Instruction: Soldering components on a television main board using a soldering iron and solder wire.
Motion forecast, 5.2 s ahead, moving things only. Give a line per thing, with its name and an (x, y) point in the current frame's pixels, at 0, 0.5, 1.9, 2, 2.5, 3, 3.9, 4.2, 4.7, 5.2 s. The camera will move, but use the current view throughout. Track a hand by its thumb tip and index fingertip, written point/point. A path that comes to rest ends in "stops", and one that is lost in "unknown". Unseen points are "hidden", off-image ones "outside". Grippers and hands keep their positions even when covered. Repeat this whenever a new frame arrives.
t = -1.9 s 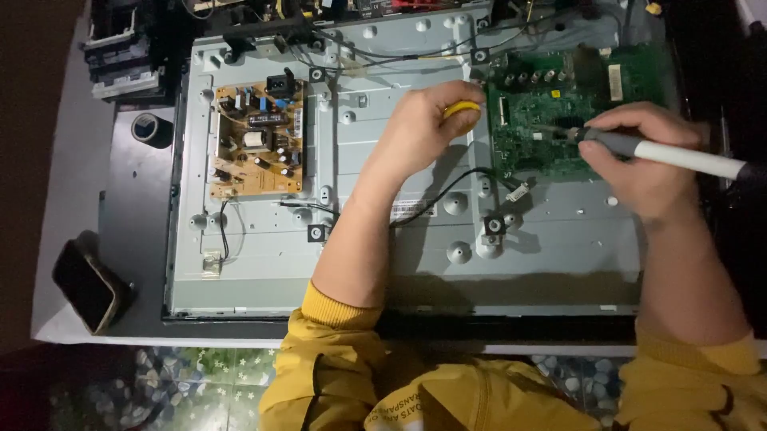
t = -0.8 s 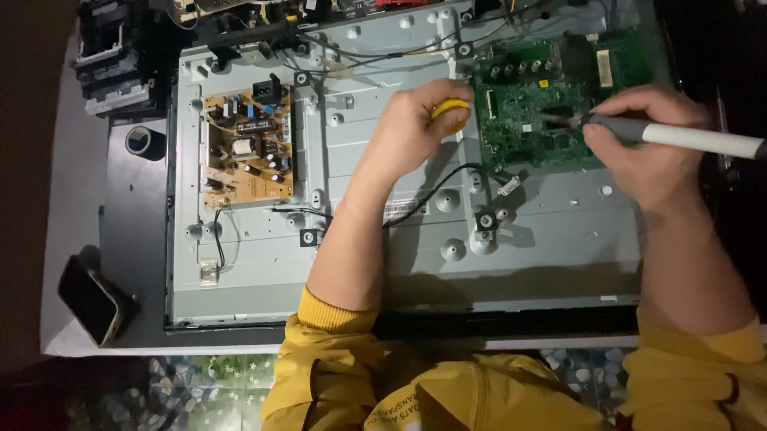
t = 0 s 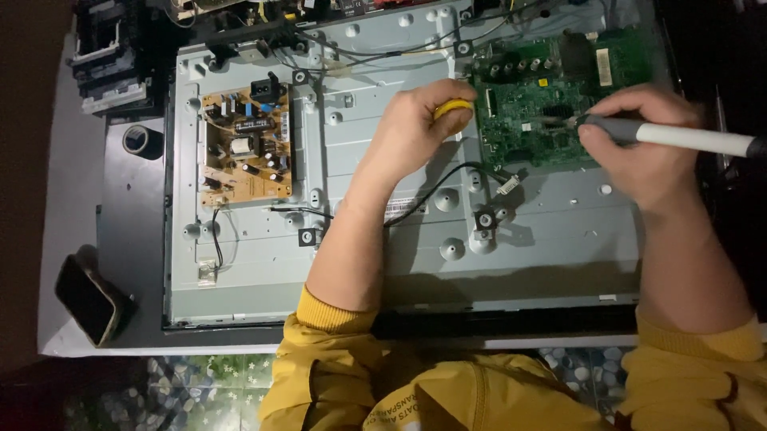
white and gray soldering iron: (644, 133) (643, 132) (655, 131) (653, 131) (648, 133) (648, 134) (648, 134) (649, 132) (651, 128) (625, 119)
yellow solder wire spool: (453, 111) (454, 111) (457, 110) (459, 109) (461, 111) (461, 112) (460, 112) (460, 110) (445, 100) (442, 91)
left hand: (467, 112)/(472, 99) (464, 114)/(471, 97) (470, 111)/(477, 99) (472, 112)/(480, 96) (473, 116)/(480, 100) (475, 117)/(480, 101) (476, 114)/(480, 100) (473, 113)/(479, 99) (458, 100)/(467, 86) (453, 90)/(457, 77)
right hand: (586, 120)/(593, 114) (586, 121)/(595, 113) (600, 117)/(606, 109) (598, 118)/(604, 111) (591, 118)/(599, 114) (592, 119)/(600, 116) (591, 120)/(599, 114) (591, 120)/(602, 113) (594, 112)/(607, 102) (570, 116)/(583, 89)

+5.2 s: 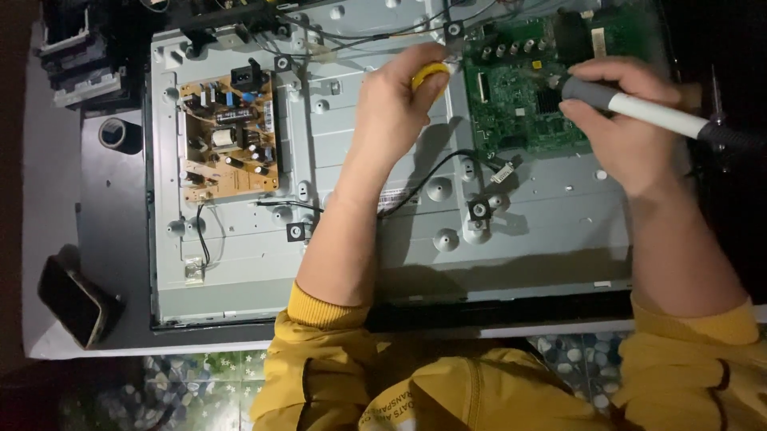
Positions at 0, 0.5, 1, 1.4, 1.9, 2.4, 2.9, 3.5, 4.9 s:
white and gray soldering iron: (618, 103) (615, 102) (612, 104) (611, 106) (610, 108) stops

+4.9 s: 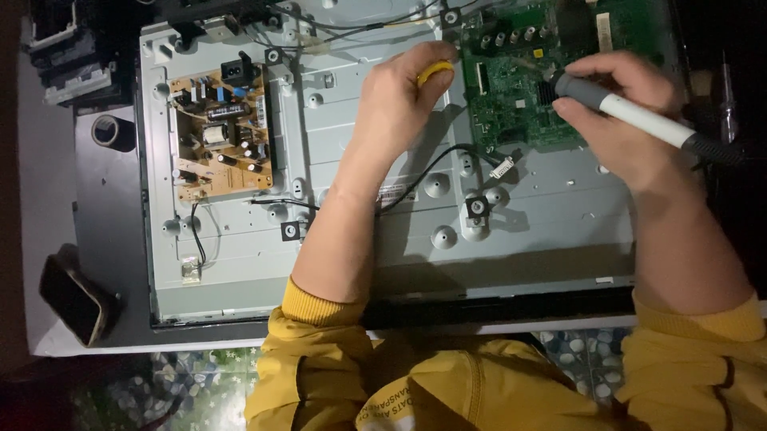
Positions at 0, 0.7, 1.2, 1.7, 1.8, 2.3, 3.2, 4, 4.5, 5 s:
white and gray soldering iron: (610, 104) (611, 105) (611, 104) (611, 105) (624, 96) (646, 90) (637, 92) (639, 87) stops
yellow solder wire spool: (435, 74) (435, 75) (435, 75) (437, 76) (433, 74) (418, 95) stops
left hand: (445, 75)/(451, 59) (445, 77)/(451, 59) (446, 75)/(451, 58) (447, 77)/(452, 59) (445, 75)/(450, 57) (430, 91)/(436, 84) stops
right hand: (557, 100)/(570, 70) (556, 100)/(569, 70) (557, 100)/(569, 68) (556, 102)/(569, 70) (564, 97)/(582, 66) (586, 89)/(610, 76) (577, 95)/(599, 81) stops

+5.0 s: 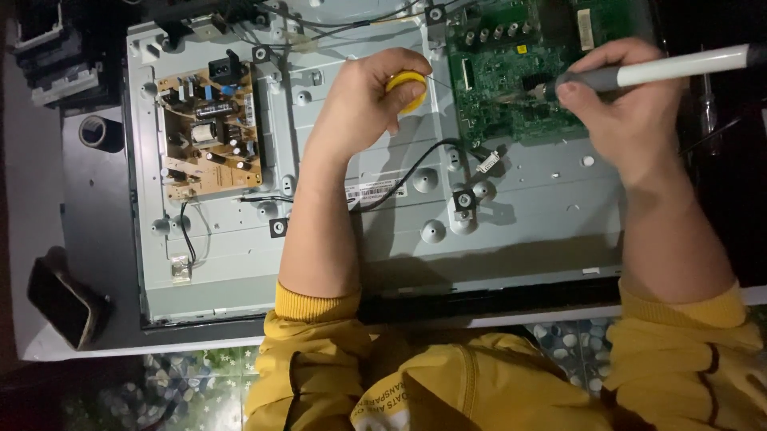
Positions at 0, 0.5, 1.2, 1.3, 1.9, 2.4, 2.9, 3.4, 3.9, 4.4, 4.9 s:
white and gray soldering iron: (623, 77) (624, 76) (628, 74) (617, 77) (608, 84) stops
yellow solder wire spool: (406, 91) (407, 91) (393, 83) (384, 85) (392, 91) (395, 93) stops
left hand: (420, 86)/(424, 78) (420, 84)/(426, 76) (408, 75)/(411, 73) (398, 76)/(404, 67) (404, 87)/(411, 81) (407, 86)/(412, 81) stops
right hand: (562, 83)/(582, 69) (561, 82)/(581, 68) (567, 80)/(590, 63) (559, 84)/(582, 65) (550, 94)/(571, 72) stops

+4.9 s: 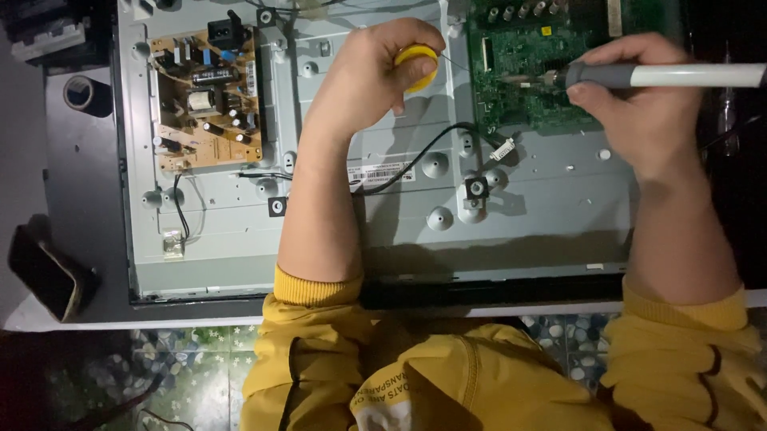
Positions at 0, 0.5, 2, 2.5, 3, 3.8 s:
white and gray soldering iron: (633, 75) (634, 73) (616, 94) stops
yellow solder wire spool: (417, 67) (417, 76) (406, 104) stops
left hand: (431, 61)/(436, 56) (427, 66)/(438, 62) (412, 100)/(421, 85) stops
right hand: (572, 83)/(594, 60) (570, 81)/(588, 63) (562, 100)/(575, 76) stops

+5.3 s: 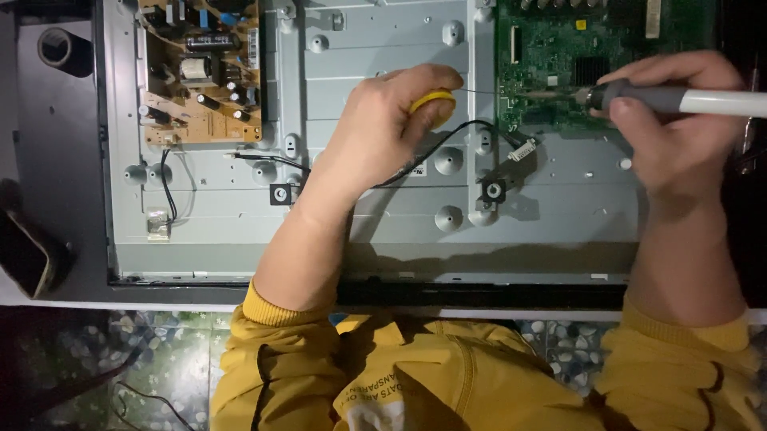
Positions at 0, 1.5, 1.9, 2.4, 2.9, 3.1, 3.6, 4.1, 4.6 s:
white and gray soldering iron: (671, 101) (665, 100) (665, 100) (687, 100) (666, 115) (667, 111) (665, 113) (660, 116) (669, 115)
yellow solder wire spool: (433, 107) (438, 107) (438, 107) (425, 107) (426, 122) stops
left hand: (442, 99)/(456, 88) (447, 104)/(458, 93) (449, 103)/(457, 93) (437, 101)/(449, 86) (436, 115)/(450, 106) stops
right hand: (617, 97)/(641, 77) (614, 96)/(640, 77) (613, 97)/(638, 76) (634, 100)/(657, 76) (610, 116)/(626, 99) (611, 113)/(629, 94) (607, 115)/(625, 98) (602, 118)/(620, 99) (611, 119)/(629, 100)

